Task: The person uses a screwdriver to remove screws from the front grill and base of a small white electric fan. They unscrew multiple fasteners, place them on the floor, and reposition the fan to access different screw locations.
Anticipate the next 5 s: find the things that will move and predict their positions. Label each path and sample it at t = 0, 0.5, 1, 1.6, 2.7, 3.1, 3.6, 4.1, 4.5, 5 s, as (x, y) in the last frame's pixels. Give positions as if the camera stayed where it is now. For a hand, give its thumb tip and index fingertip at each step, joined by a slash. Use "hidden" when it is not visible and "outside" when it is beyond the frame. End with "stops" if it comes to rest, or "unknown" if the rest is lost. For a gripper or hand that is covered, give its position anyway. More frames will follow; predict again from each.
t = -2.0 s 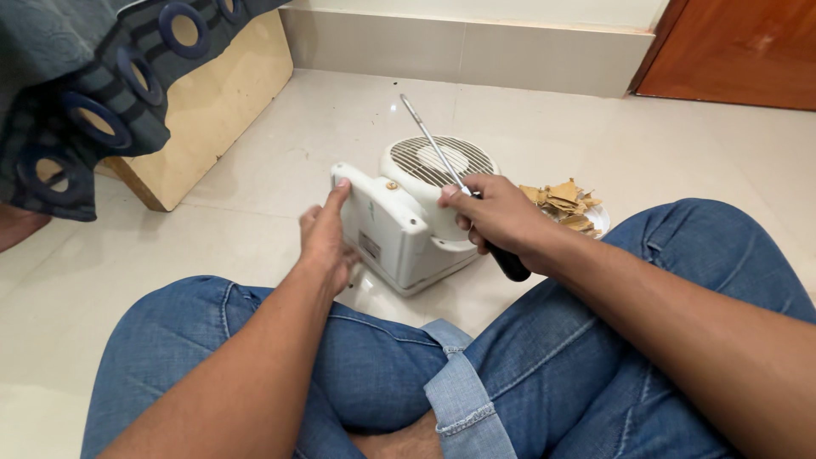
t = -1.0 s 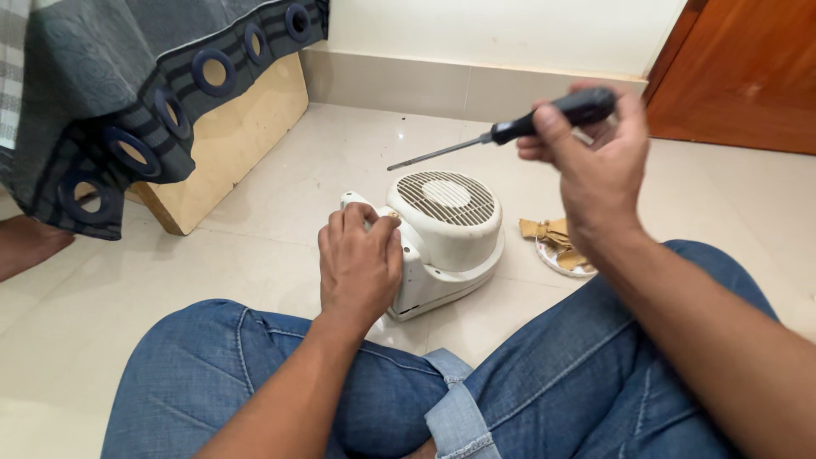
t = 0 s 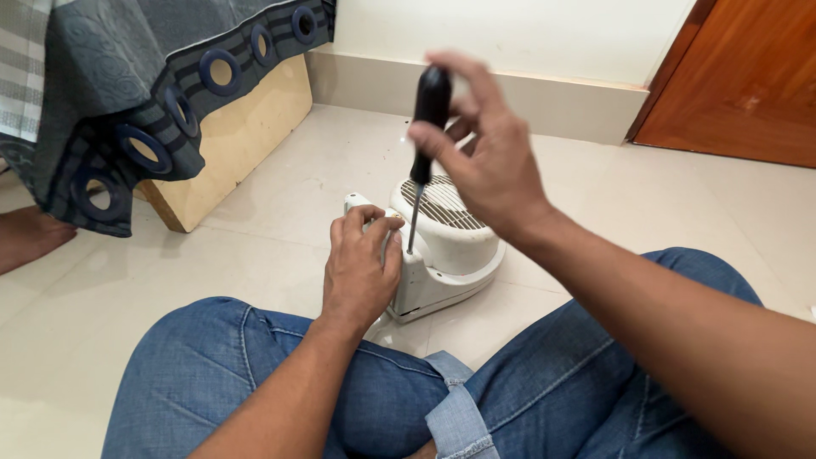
black-handled screwdriver: (422, 163) (425, 179) (462, 186) (464, 186) (468, 183) (467, 183) (460, 184) (462, 182) stops
left hand: (396, 238)/(399, 224) (366, 202)/(326, 185) (378, 217)/(359, 207) (394, 225)/(372, 213) (461, 203)/(462, 195) (454, 214)/(456, 192) (451, 214)/(464, 203) (470, 221)/(456, 203) (449, 212)/(472, 219) (460, 216)/(461, 201)
right hand: (408, 132)/(433, 56) (415, 202)/(414, 165) (438, 211)/(468, 197) (452, 239)/(450, 232) (478, 224)/(465, 202) (466, 199)/(465, 163) (463, 201)/(453, 161) (438, 205)/(457, 186) (464, 200)/(456, 168) (449, 204)/(459, 167)

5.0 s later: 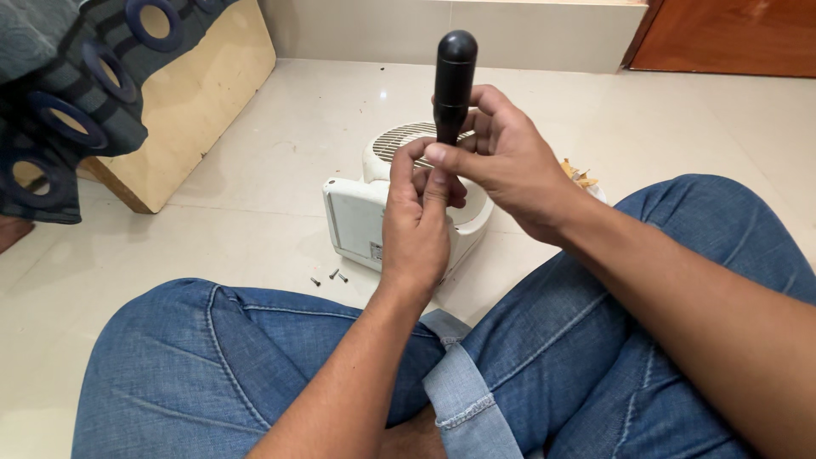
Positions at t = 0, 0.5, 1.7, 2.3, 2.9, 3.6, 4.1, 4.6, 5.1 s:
black-handled screwdriver: (449, 121) (449, 119) (444, 122) (456, 118) (470, 111) (438, 128) stops
left hand: (444, 163)/(444, 146) (449, 165)/(434, 141) (448, 172)/(430, 137) (450, 160)/(450, 140) (474, 160)/(449, 148) (447, 172)/(424, 154) (438, 166)/(434, 147) (448, 178)/(422, 160) (430, 163)/(446, 150)
right hand: (430, 150)/(438, 108) (437, 143)/(447, 90) (448, 146)/(442, 94) (460, 140)/(448, 100) (462, 136)/(476, 101) (447, 148)/(433, 111) (435, 155)/(424, 121) (431, 151)/(426, 116) (444, 141)/(433, 103)

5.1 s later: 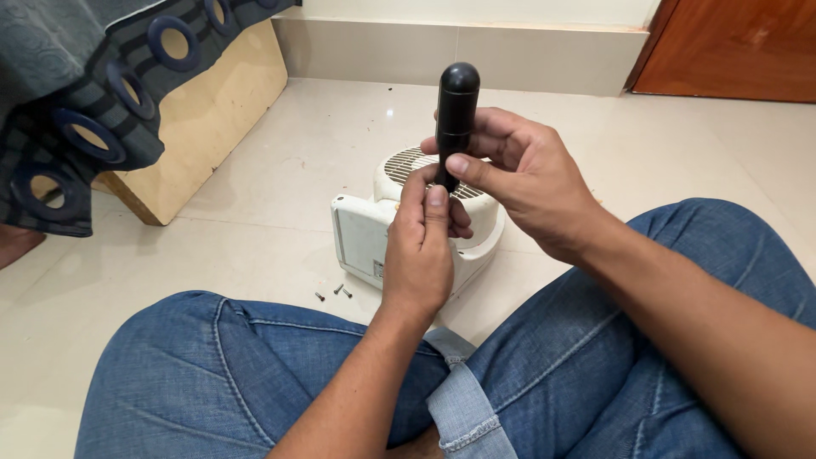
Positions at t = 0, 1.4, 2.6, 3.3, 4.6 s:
left hand: (438, 184)/(454, 170) (443, 182)/(444, 164) (428, 185)/(446, 169) (436, 179)/(456, 170) (461, 191)/(450, 171)
right hand: (452, 163)/(442, 126) (436, 169)/(433, 142) (449, 169)/(430, 145) (454, 167)/(441, 127) (427, 175)/(436, 147)

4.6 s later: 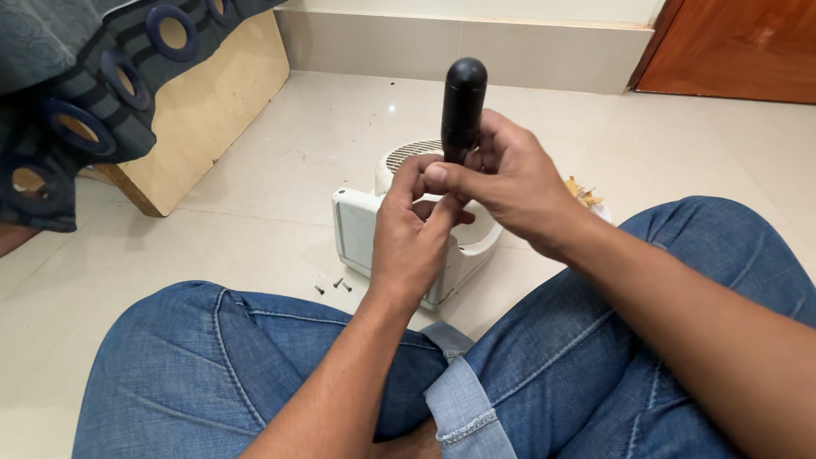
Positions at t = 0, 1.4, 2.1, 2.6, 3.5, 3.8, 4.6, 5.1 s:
small white electric fan: (418, 222) (421, 219) (405, 173) (343, 156) (319, 160) (317, 159) (310, 164) (308, 163)
black-handled screwdriver: (456, 144) (583, 136) (584, 141) (570, 142) (544, 149) (543, 151) (538, 156) (533, 161)
left hand: (463, 186)/(453, 166) (462, 271)/(459, 227) (402, 142)/(395, 125) (305, 125)/(305, 117) (236, 148)/(249, 151) (233, 148)/(244, 153) (221, 162)/(216, 175) (332, 174)/(222, 143)
right hand: (429, 169)/(439, 141) (616, 116)/(602, 116) (623, 127)/(600, 128) (606, 130)/(591, 126) (577, 132)/(556, 133) (575, 134)/(554, 136) (572, 138)/(550, 139) (564, 138)/(543, 143)

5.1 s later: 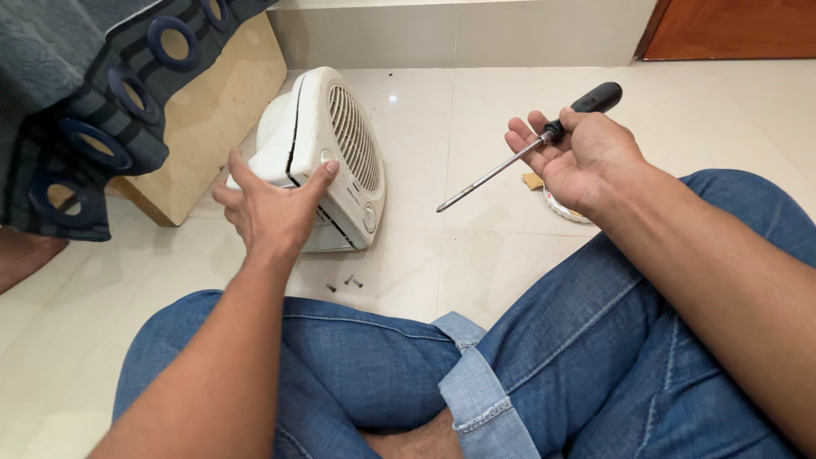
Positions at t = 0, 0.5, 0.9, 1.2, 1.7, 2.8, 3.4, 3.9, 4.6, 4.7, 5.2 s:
small white electric fan: (312, 162) (314, 162) (316, 157) (373, 140) (384, 142) (436, 197) stops
black-handled screwdriver: (539, 142) (538, 141) (538, 143) (539, 142) (539, 142) (544, 148) (540, 149) (504, 170) stops
left hand: (337, 171)/(227, 149) (349, 177)/(216, 152) (354, 184)/(251, 135) (393, 213)/(340, 118) (399, 213)/(360, 121) (405, 218)/(375, 158) (406, 218)/(395, 198) (440, 230)/(417, 206) (323, 280)/(322, 268) (328, 281)/(323, 276) (338, 287)/(332, 278)
right hand: (571, 115)/(549, 122) (568, 115)/(546, 121) (567, 117)/(547, 123) (570, 116)/(550, 121) (570, 116)/(547, 123) (568, 120)/(548, 129) (563, 121)/(546, 127) (502, 134)/(492, 142) (512, 132)/(502, 142) stops

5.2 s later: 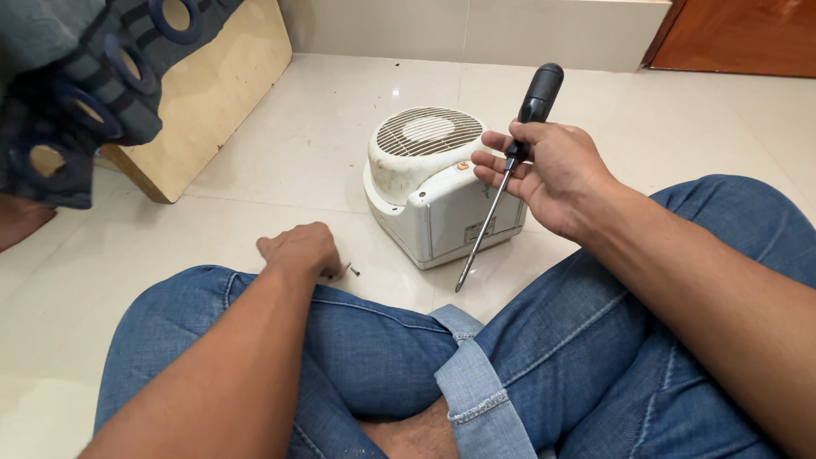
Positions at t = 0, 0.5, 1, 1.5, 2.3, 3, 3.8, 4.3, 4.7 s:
small white electric fan: (441, 187) (441, 187) (441, 187) (441, 187) (443, 200) (431, 203) stops
black-handled screwdriver: (510, 164) (510, 165) (512, 167) (510, 169) (532, 87) (435, 122) (444, 128) (433, 137) (433, 127)
small silver screw: (347, 268) (376, 228) (409, 185) hidden hidden hidden hidden hidden hidden
left hand: (331, 276)/(325, 267) (327, 274)/(333, 263) (407, 189)/(397, 183) (419, 200)/(417, 177) (457, 241)/(434, 217) (457, 241)/(432, 215) (449, 211)/(443, 198) (443, 216)/(439, 215) (439, 207)/(443, 205)
right hand: (519, 123)/(506, 133) (518, 123)/(507, 133) (517, 125)/(506, 136) (516, 128)/(502, 138) (559, 41)/(559, 9) (430, 175)/(427, 169) (422, 198)/(454, 195) (433, 191)/(432, 168) (442, 161)/(417, 131)

